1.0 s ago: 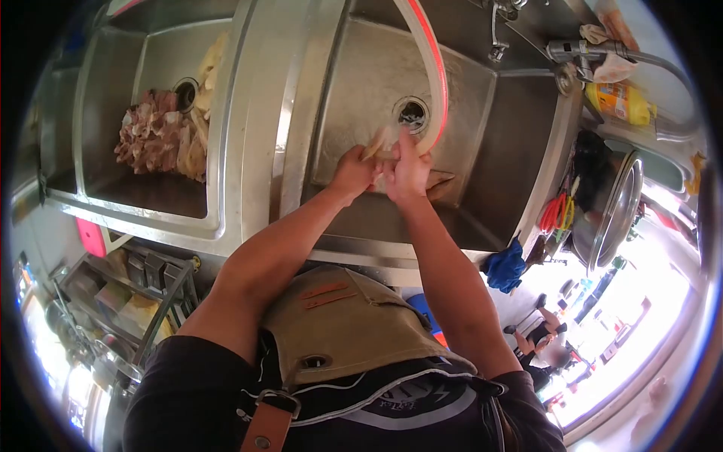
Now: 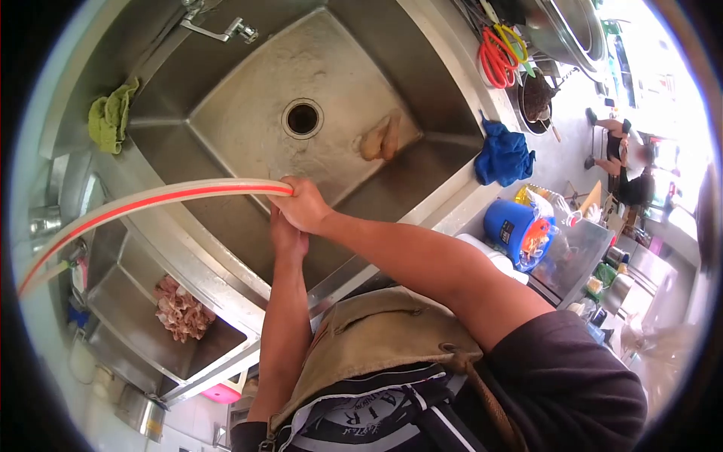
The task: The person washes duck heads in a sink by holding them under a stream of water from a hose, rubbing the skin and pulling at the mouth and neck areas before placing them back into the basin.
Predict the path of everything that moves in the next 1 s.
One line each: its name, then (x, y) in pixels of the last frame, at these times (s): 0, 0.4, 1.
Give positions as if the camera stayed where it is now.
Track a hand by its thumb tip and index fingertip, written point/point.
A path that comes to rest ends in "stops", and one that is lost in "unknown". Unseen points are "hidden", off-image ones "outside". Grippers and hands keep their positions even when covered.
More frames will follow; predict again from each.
translucent hose with red stripe: (158, 195) (126, 168) (64, 210)
pale raw duck head: (289, 208) (295, 210) (273, 229)
left hand: (288, 196)/(288, 188) (294, 210)/(292, 196) (272, 190)/(279, 206)
right hand: (271, 192)/(279, 197) (268, 178)/(279, 188) (266, 250)/(286, 253)

